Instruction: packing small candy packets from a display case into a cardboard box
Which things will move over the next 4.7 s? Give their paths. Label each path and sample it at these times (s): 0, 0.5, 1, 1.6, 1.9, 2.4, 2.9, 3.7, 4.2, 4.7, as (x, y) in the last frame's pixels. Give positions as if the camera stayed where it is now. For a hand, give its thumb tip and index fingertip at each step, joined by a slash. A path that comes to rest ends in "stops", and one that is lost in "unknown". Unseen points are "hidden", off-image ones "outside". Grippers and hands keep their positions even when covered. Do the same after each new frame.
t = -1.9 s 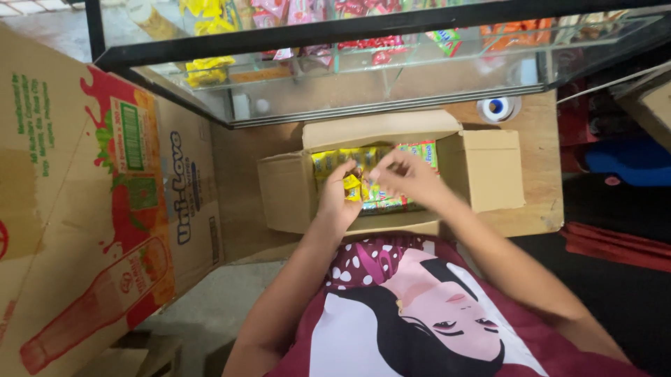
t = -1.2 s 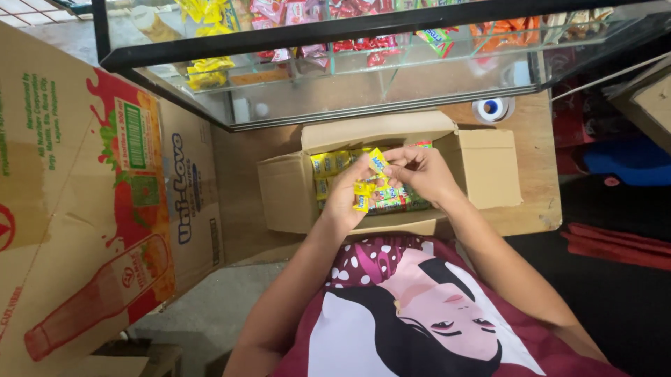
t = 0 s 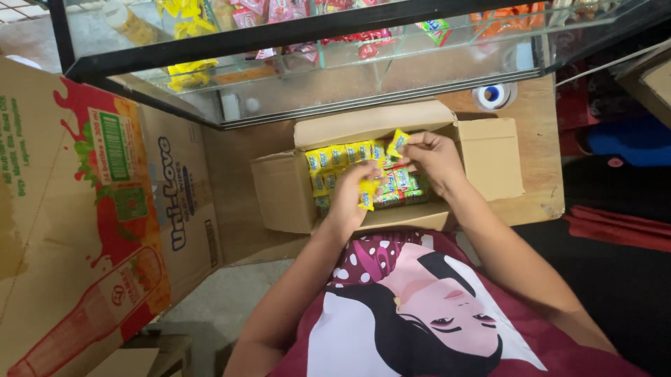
yellow candy packet: hidden hidden hidden hidden hidden hidden (390, 167) (391, 160) (410, 145) (404, 146)
left hand: (368, 167)/(373, 165) (369, 173)/(372, 160) (384, 172)/(385, 165) (367, 170)/(370, 163) (362, 173)/(367, 164) (363, 167)/(366, 158) (385, 171)/(386, 166) (382, 168)/(384, 166) (373, 184)/(370, 158) (375, 181)/(368, 157)
right hand: (403, 149)/(404, 145) (400, 152)/(402, 152) (391, 154)/(389, 158) (402, 166)/(403, 162) (399, 171)/(404, 163) (384, 169)/(392, 173) (390, 174)/(396, 165) (405, 158)/(402, 155) (414, 151)/(417, 145) (409, 150)/(415, 142)

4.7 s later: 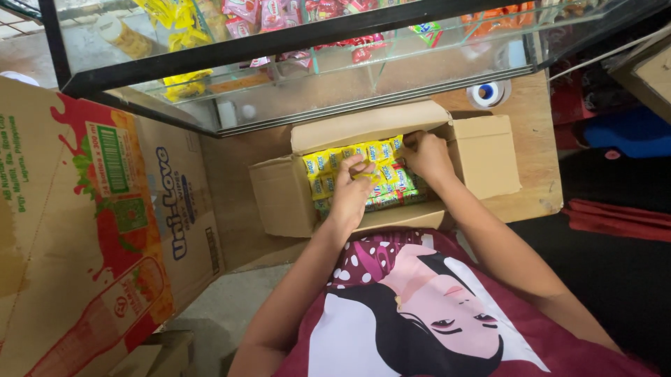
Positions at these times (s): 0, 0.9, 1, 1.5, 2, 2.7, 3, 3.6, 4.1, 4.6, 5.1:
yellow candy packet: (364, 176) (385, 166) (386, 170) (399, 157) (401, 169) hidden hidden hidden hidden hidden hidden
handful of yellow candy packets: (175, 19) (175, 19) (175, 19) (175, 19) (175, 19) (175, 19) (175, 19) (175, 19) (175, 19) outside outside
left hand: (370, 181)/(361, 157) (373, 166)/(382, 160) (378, 171)/(382, 165) (385, 191)/(394, 181) (387, 196)/(390, 189) (387, 183)/(395, 170) (328, 133)/(328, 112) outside (185, 12)/outside (206, 11)/outside outside
right hand: (402, 149)/(408, 141) (396, 171)/(393, 175) (395, 170)/(391, 165) (407, 154)/(408, 148) (407, 163)/(408, 152) (394, 131)/(397, 128) (351, 122)/(348, 117) (336, 151)/(334, 148) (334, 178)/(332, 176) (326, 186)/(325, 183) (323, 189)/(323, 186)

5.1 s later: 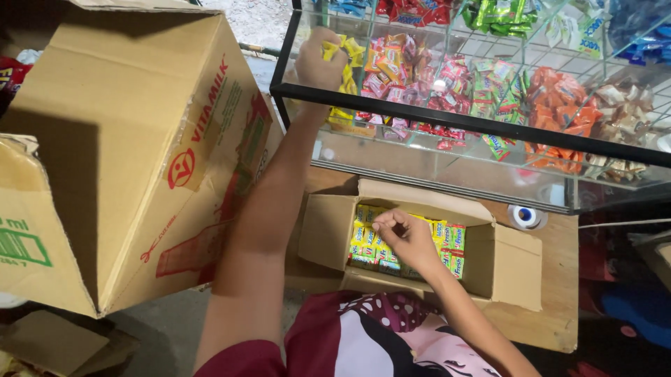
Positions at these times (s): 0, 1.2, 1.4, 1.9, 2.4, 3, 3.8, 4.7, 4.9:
handful of yellow candy packets: (335, 54) (395, 205) (409, 217) (414, 235) (412, 240) (409, 241) (409, 234) stops
yellow candy packet: hidden hidden hidden hidden (427, 250) (438, 222) stops
left hand: (340, 54)/(335, 43) (393, 195)/(391, 188) (409, 211)/(406, 203) (409, 227)/(406, 220) (405, 230)/(401, 223) (407, 233)/(410, 227) (408, 225)/(410, 221) (414, 228)/(415, 225) (416, 228)/(418, 227)
right hand: (378, 227)/(377, 226) (424, 207)/(409, 207) (434, 232)/(426, 219) (426, 251)/(427, 238) (434, 248)/(433, 240) (444, 227)/(442, 216) (436, 226)/(436, 215) (438, 224)/(446, 210) (436, 225)/(441, 213)

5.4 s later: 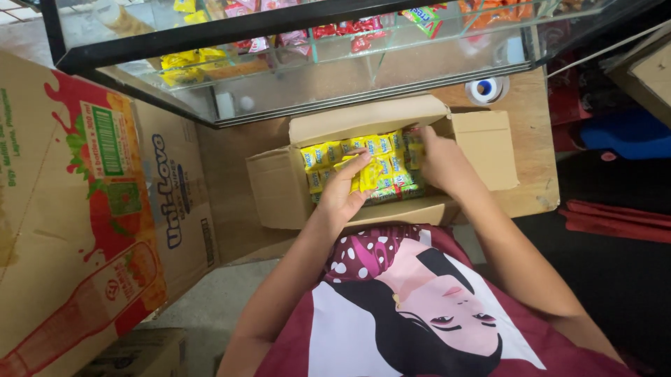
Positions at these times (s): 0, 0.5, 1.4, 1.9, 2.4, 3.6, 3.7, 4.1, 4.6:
handful of yellow candy packets: (360, 173) (361, 176) (366, 178) (374, 179) (364, 176) (365, 174) (365, 174) (373, 178) (372, 180)
yellow candy packet: (413, 147) (410, 143) hidden hidden hidden (413, 133) stops
yellow candy packet: hidden hidden (389, 154) (400, 145) (415, 160) hidden hidden hidden hidden
left hand: (365, 158)/(363, 151) (366, 160)/(365, 153) (367, 159)/(369, 156) (378, 163)/(376, 157) (371, 158)/(369, 157) (372, 164)/(375, 155) (372, 164)/(375, 156) (379, 164)/(382, 159) (380, 167)/(378, 162)
right hand: (421, 160)/(415, 133) (420, 164)/(426, 128) (396, 152)/(395, 147) (406, 144)/(407, 132) (421, 145)/(416, 134) (397, 165)/(392, 156) (399, 157)/(396, 150) (407, 149)/(404, 145) (400, 171)/(396, 152)

